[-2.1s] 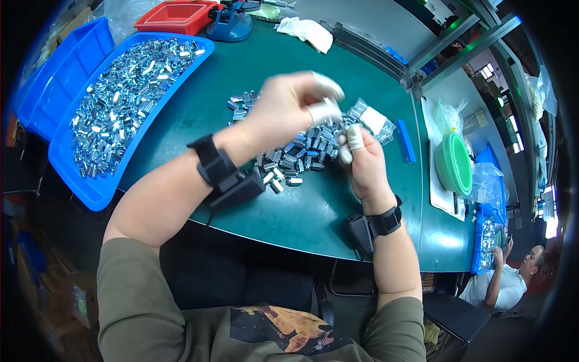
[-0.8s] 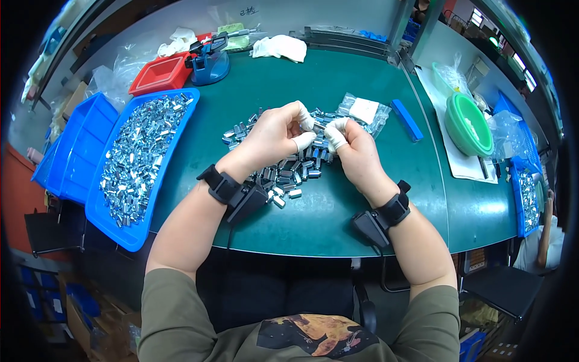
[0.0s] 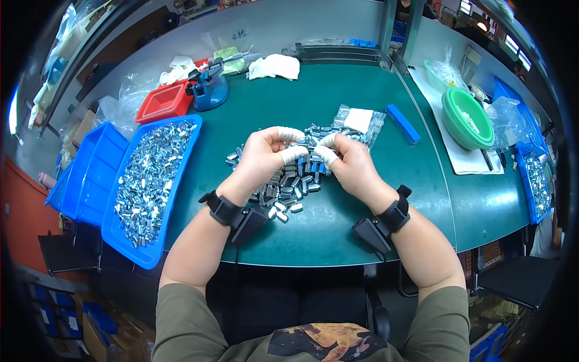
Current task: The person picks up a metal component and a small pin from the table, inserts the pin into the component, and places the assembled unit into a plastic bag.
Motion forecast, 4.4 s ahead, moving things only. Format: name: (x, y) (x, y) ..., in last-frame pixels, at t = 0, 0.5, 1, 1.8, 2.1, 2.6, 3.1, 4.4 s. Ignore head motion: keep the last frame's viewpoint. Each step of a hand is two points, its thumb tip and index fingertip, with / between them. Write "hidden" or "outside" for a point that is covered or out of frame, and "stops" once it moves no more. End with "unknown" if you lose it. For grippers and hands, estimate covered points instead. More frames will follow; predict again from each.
thin metal pin: (309, 147) (309, 147) (335, 137) (318, 139) (318, 140) (326, 149) hidden (317, 141)
silver hex coupling nut: (296, 145) (300, 146) (217, 110) hidden hidden hidden hidden hidden
silver hex coupling nut: hidden hidden hidden (287, 131) (305, 141) (313, 152) (316, 163) hidden
left hand: (305, 150)/(304, 137) (305, 154)/(304, 144) (227, 108)/(220, 104) (283, 135)/(282, 129) (307, 146)/(308, 139) (313, 157)/(313, 147) (325, 171)/(315, 159) (307, 150)/(308, 141)
right hand: (319, 150)/(322, 150) (317, 146)/(313, 155) (339, 133)/(333, 138) (327, 141)/(322, 141) (326, 143)/(322, 143) (328, 142)/(320, 154) (321, 147)/(313, 158) (328, 140)/(323, 144)

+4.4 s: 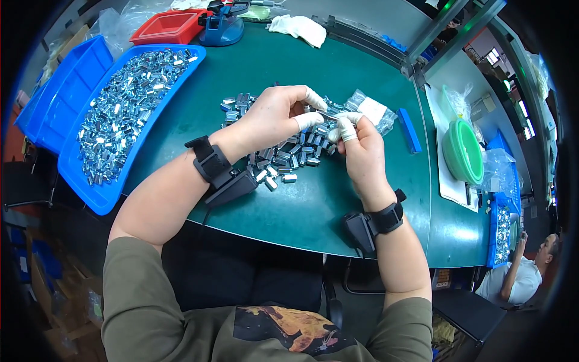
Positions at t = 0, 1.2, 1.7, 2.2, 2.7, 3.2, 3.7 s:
thin metal pin: (329, 116) hidden hidden hidden (339, 123) (338, 117) (329, 129)
silver hex coupling nut: (316, 111) (318, 131) (317, 126) hidden hidden hidden hidden
silver hex coupling nut: hidden hidden hidden hidden hidden (306, 87) (324, 127)
left hand: (318, 121)/(320, 112) (330, 143)/(336, 127) (328, 134)/(332, 124) (158, 39)/(149, 35) (278, 95)/(282, 89) (309, 90)/(312, 90) (324, 131)/(327, 119)

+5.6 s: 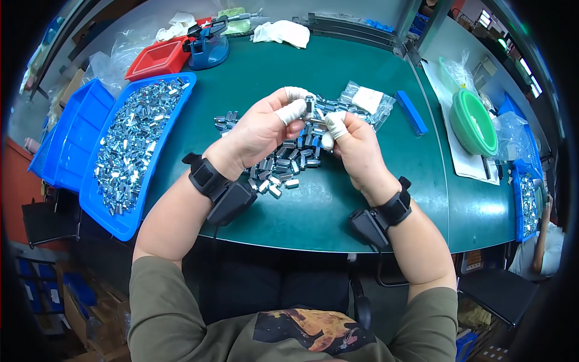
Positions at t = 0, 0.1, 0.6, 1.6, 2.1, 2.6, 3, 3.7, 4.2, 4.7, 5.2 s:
thin metal pin: (318, 120) (321, 118) (324, 116) (332, 117) (333, 116) (333, 115) (323, 113) (303, 109) (306, 114) (307, 118) (306, 121)
silver hex coupling nut: (309, 106) (314, 109) (313, 106) (320, 115) (325, 128) hidden hidden hidden hidden hidden hidden
silver hex coupling nut: hidden hidden hidden hidden hidden hidden hidden (291, 105) (297, 112) (304, 120) (303, 122)
left hand: (304, 103)/(311, 102) (309, 108)/(317, 104) (308, 107)/(318, 99) (316, 125)/(320, 116) (318, 131)/(323, 122) (155, 84)/(148, 81) (259, 105)/(266, 98) (288, 107)/(293, 100) (294, 115)/(298, 108) (306, 128)/(308, 116) (302, 129)/(305, 117)
right hand: (330, 115)/(321, 122) (331, 114)/(320, 123) (334, 114)/(324, 124) (343, 108)/(331, 119) (341, 115)/(332, 136) (344, 110)/(336, 124) (326, 111)/(321, 117) (317, 112)/(320, 115) (317, 117)/(319, 121) (316, 120)/(308, 134) (316, 122)/(309, 131)

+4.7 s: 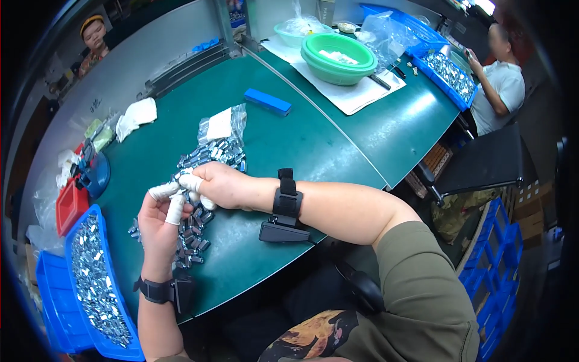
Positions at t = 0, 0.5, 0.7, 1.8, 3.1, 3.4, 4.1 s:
left hand: (181, 198)/(176, 188) (180, 201)/(176, 189) (177, 202)/(173, 191) (165, 203)/(165, 192) (178, 204)/(175, 193) stops

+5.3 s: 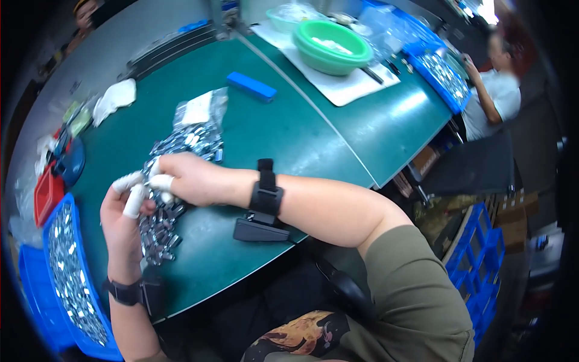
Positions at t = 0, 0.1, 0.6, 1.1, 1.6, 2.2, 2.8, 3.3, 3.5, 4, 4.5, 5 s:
thin metal pin: (147, 184) (142, 190) (148, 179) (155, 167) (154, 167) (151, 171) hidden hidden hidden hidden (169, 150) (164, 157)
silver hex coupling nut: (141, 184) (136, 189) (149, 196) (86, 173) hidden hidden hidden hidden hidden hidden hidden hidden
silver hex coupling nut: hidden hidden hidden hidden hidden (135, 176) (141, 190) (135, 190) (141, 194) (150, 199) (99, 172) hidden
left hand: (142, 189)/(140, 176) (136, 196)/(133, 183) (158, 206)/(152, 190) (85, 172)/(85, 167) (120, 175)/(118, 168) (132, 180)/(136, 172) (146, 198)/(140, 186) (142, 199)/(133, 188) (149, 200)/(139, 187) (157, 206)/(147, 197) (105, 169)/(101, 166) (95, 202)/(86, 199)
right hand: (151, 181)/(156, 185) (145, 187)/(147, 193) (155, 181)/(154, 193) (159, 164)/(162, 179) (162, 165)/(162, 173) (157, 168)/(160, 172) (161, 179)/(161, 191) (159, 169)/(155, 170) (162, 170)/(161, 173) (157, 176)/(156, 187) (168, 143)/(170, 155) (165, 161)/(165, 168)

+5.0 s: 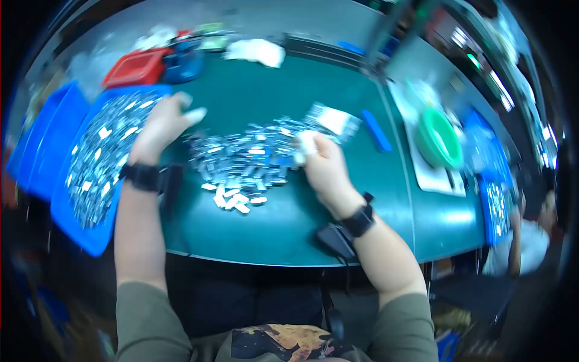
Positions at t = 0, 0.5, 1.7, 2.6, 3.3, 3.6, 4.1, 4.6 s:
thin metal pin: (299, 133) (292, 135) (286, 136) hidden (303, 131) (290, 132) (268, 133) (267, 132)
silver hex coupling nut: hidden hidden (270, 132) (277, 145) (214, 92) hidden hidden hidden
silver hex coupling nut: hidden hidden hidden hidden hidden hidden (248, 114) (255, 128)
left hand: (197, 112)/(186, 103) (239, 116)/(238, 114) (278, 141)/(276, 128) (290, 154)/(282, 143) (226, 92)/(223, 88) (234, 125)/(231, 124) (249, 111)/(254, 112) (256, 126)/(259, 129)
right hand: (297, 137)/(290, 141) (294, 140)/(289, 143) (294, 140)/(290, 138) (295, 145)/(288, 145) (307, 134)/(298, 140) (287, 137)/(280, 141) (279, 139)/(275, 143) (276, 139)/(277, 142)

